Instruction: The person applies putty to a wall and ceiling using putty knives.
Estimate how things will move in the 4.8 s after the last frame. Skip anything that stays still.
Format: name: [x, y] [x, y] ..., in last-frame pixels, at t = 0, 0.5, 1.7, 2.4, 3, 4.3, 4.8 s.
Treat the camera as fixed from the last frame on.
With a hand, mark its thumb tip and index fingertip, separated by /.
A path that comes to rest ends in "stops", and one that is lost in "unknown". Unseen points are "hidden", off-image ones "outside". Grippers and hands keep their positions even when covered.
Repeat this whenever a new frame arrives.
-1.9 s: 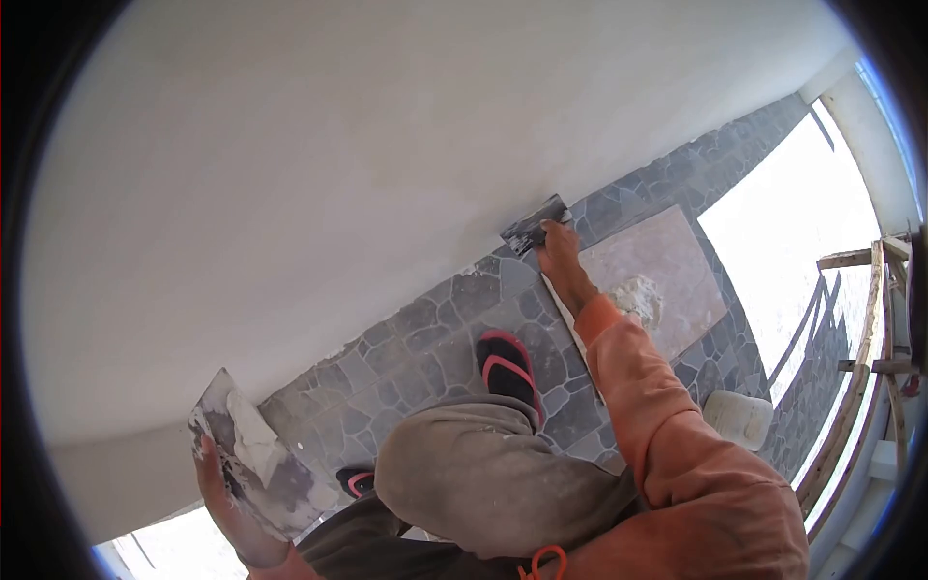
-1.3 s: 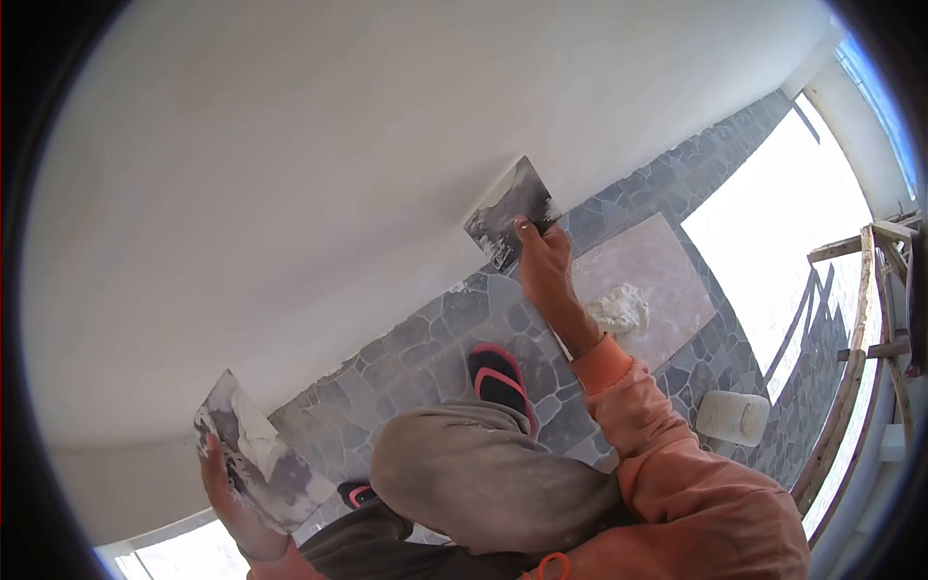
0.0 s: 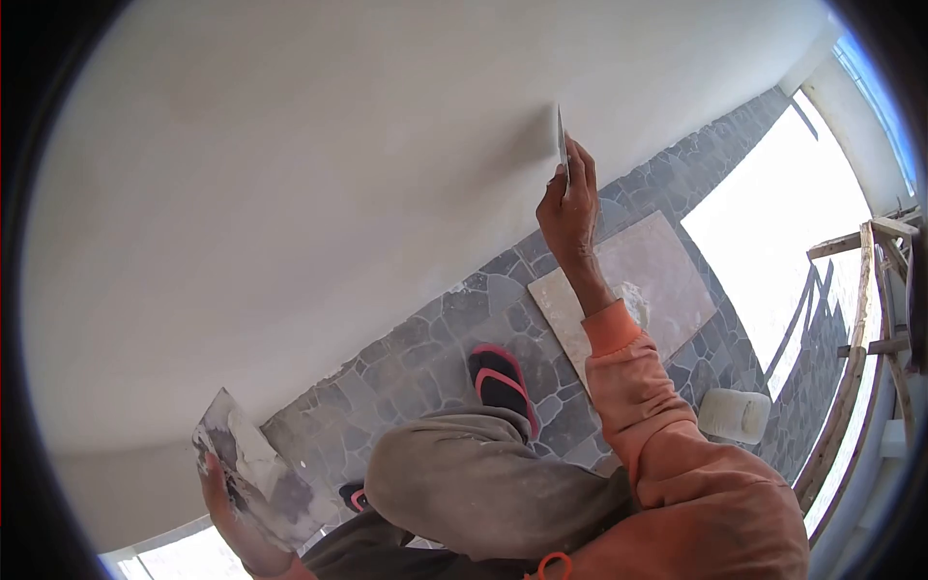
small dark metal putty scraper: [563, 148] [529, 226] [527, 200] [528, 187] [527, 258] [534, 238] [501, 236]
right hand: [560, 179]/[567, 137] [527, 247]/[531, 214] [528, 202]/[532, 189] [532, 208]/[529, 172] [529, 249]/[530, 248] [529, 252]/[535, 238] [491, 254]/[505, 227]

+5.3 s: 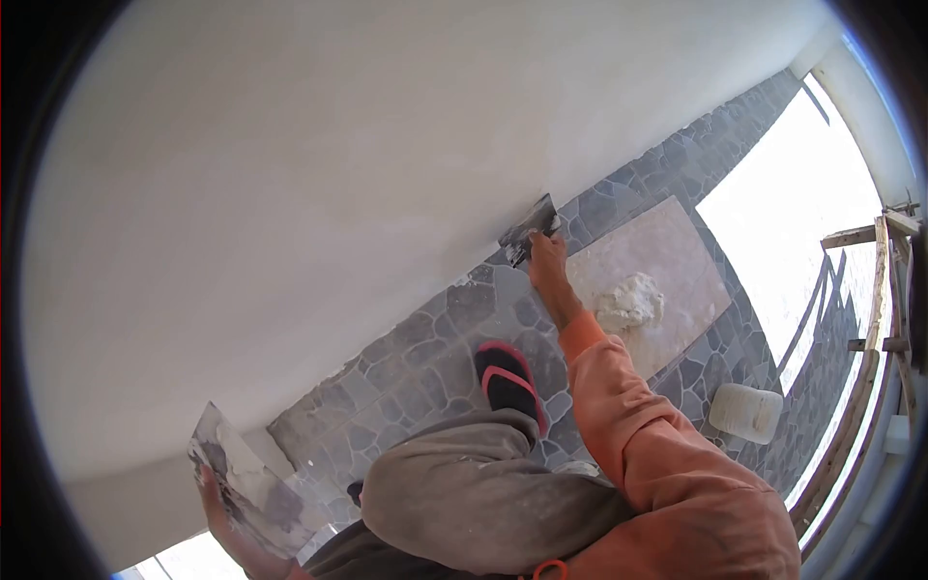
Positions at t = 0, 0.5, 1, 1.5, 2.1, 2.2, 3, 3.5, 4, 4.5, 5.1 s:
small dark metal putty scraper: [529, 229] [553, 213] [520, 248] [358, 540] [443, 407] [455, 418] [343, 519] [441, 478] [461, 303] hidden [101, 241]
wide putty-smeared metal scraper: [254, 483] [253, 487] [254, 483] [284, 468] [296, 477] [302, 477] [273, 478] [240, 501] [240, 494] [241, 506] [238, 511]
left hand: [199, 470]/[217, 445] [199, 474]/[214, 445] [201, 473]/[218, 438] [249, 455]/[284, 423] [235, 466]/[254, 437] [239, 462]/[253, 440] [229, 471]/[238, 449] [185, 499]/[189, 470] [187, 496]/[191, 467] [187, 493]/[201, 485] [185, 495]/[189, 473]
right hand: [530, 229]/[529, 228] [551, 226]/[557, 211] [521, 261]/[523, 250] [408, 559]/[327, 564] [502, 411]/[421, 413] [520, 422]/[434, 428] [377, 551]/[331, 545] [482, 482]/[427, 472] [489, 334]/[470, 263] unknown

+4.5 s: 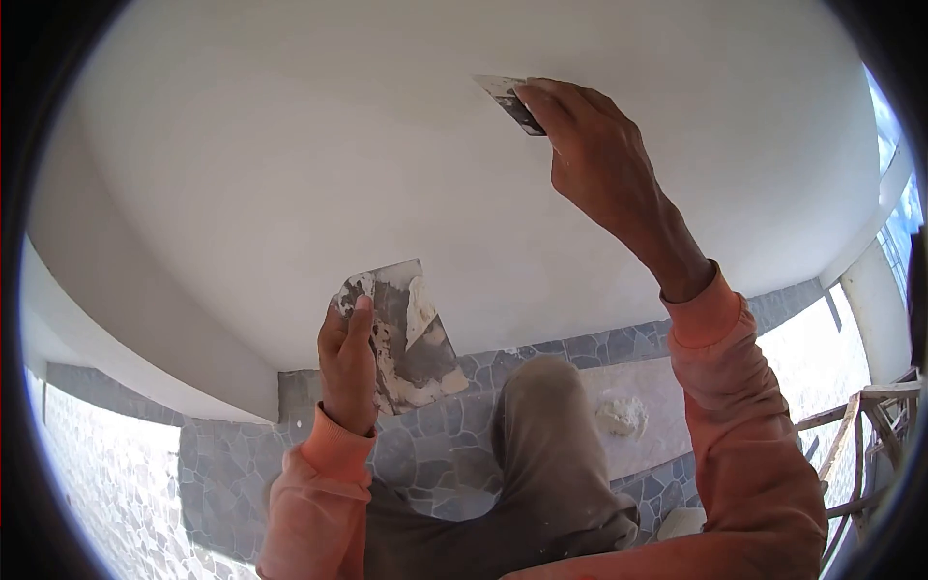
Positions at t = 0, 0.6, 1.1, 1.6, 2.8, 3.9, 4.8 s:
small dark metal putty scraper: [519, 103] [519, 158] [530, 275] [519, 103] [510, 212] [539, 249] [437, 335]
right hand: [552, 125]/[532, 97] [508, 172]/[494, 142] [530, 288]/[512, 265] [530, 122]/[506, 83] [501, 227]/[488, 195] [533, 258]/[519, 235] [491, 334]/[434, 330]

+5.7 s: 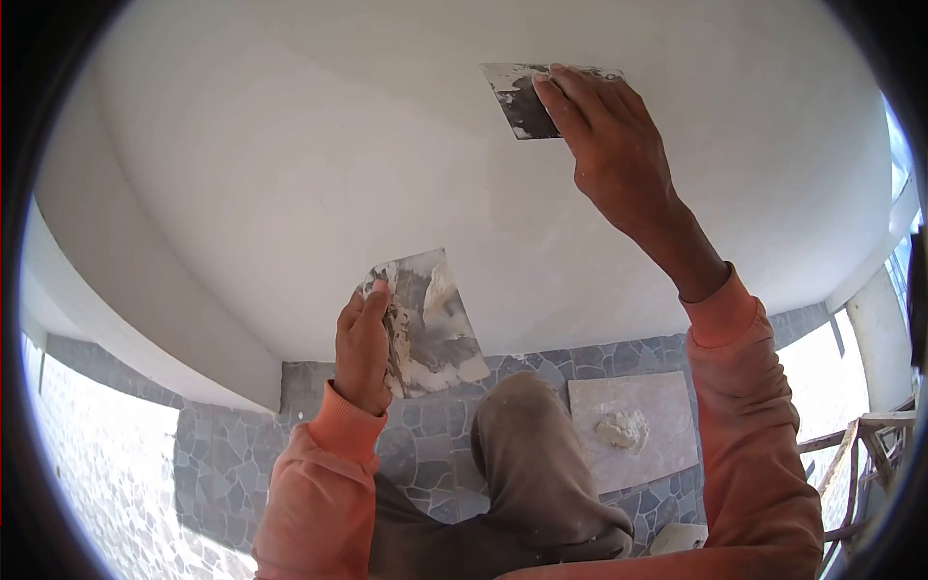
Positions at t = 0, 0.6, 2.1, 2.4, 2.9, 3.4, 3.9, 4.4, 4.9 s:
small dark metal putty scraper: [548, 101] [542, 241] [573, 151] [554, 257] [581, 116] [538, 244] [559, 152] [523, 257] [561, 87]
right hand: [572, 121]/[547, 84] [544, 259]/[529, 231] [581, 166]/[564, 131] [551, 269]/[541, 247] [589, 139]/[581, 97] [541, 259]/[528, 234] [569, 177]/[560, 133] [525, 273]/[513, 244] [589, 129]/[576, 74]

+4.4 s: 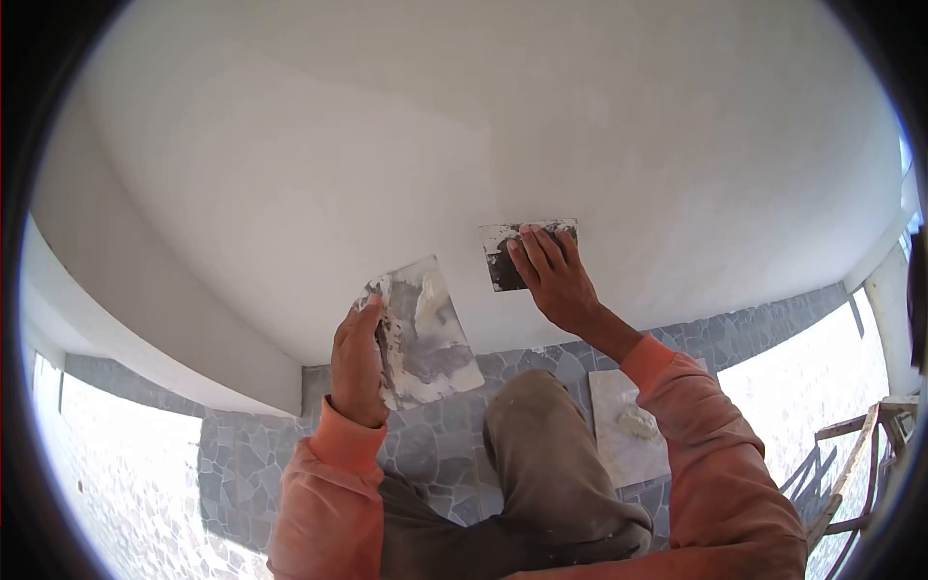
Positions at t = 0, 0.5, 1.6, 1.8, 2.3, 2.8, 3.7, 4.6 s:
small dark metal putty scraper: [528, 254] [546, 76] [519, 137] [519, 62] [541, 143] [505, 198] [540, 251] [542, 240]
right hand: [531, 270]/[516, 241] [582, 117]/[560, 60] [540, 159]/[527, 115] [543, 90]/[528, 43] [559, 160]/[544, 117] [519, 211]/[496, 177] [555, 263]/[535, 234] [549, 255]/[532, 223]

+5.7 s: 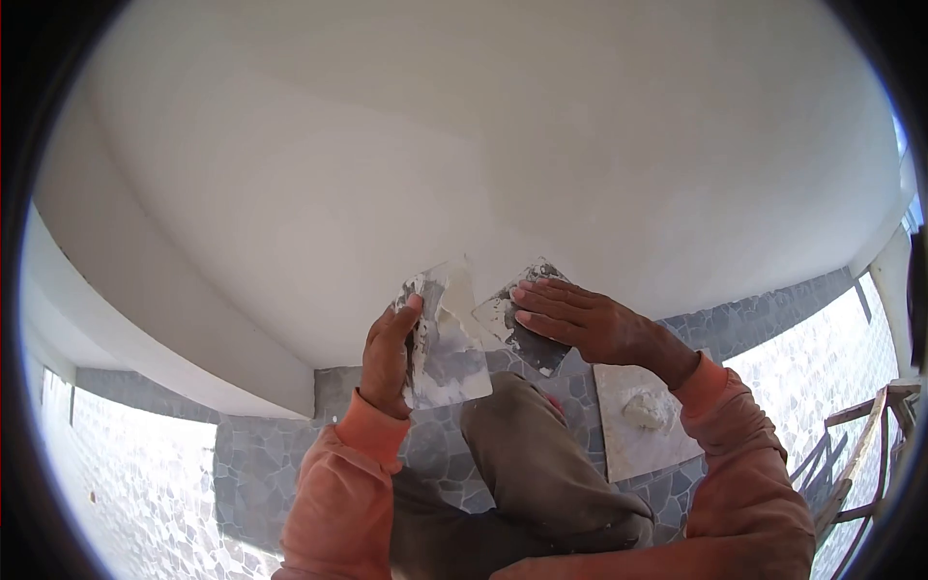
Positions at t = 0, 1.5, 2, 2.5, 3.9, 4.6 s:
small dark metal putty scraper: [528, 319] [544, 328] [543, 323] [534, 319] [531, 318] [542, 330]
wide putty-smeared metal scraper: [444, 333] [508, 305] [496, 308] [472, 307] [452, 315] hidden
left hand: [413, 298]/[433, 298] [500, 323]/[499, 285] [496, 319]/[491, 285] [478, 318]/[468, 298] [464, 374]/[464, 318] [491, 352]/[483, 287]
right hand: [560, 330]/[521, 313] [550, 343]/[545, 325] [550, 336]/[543, 320] stops

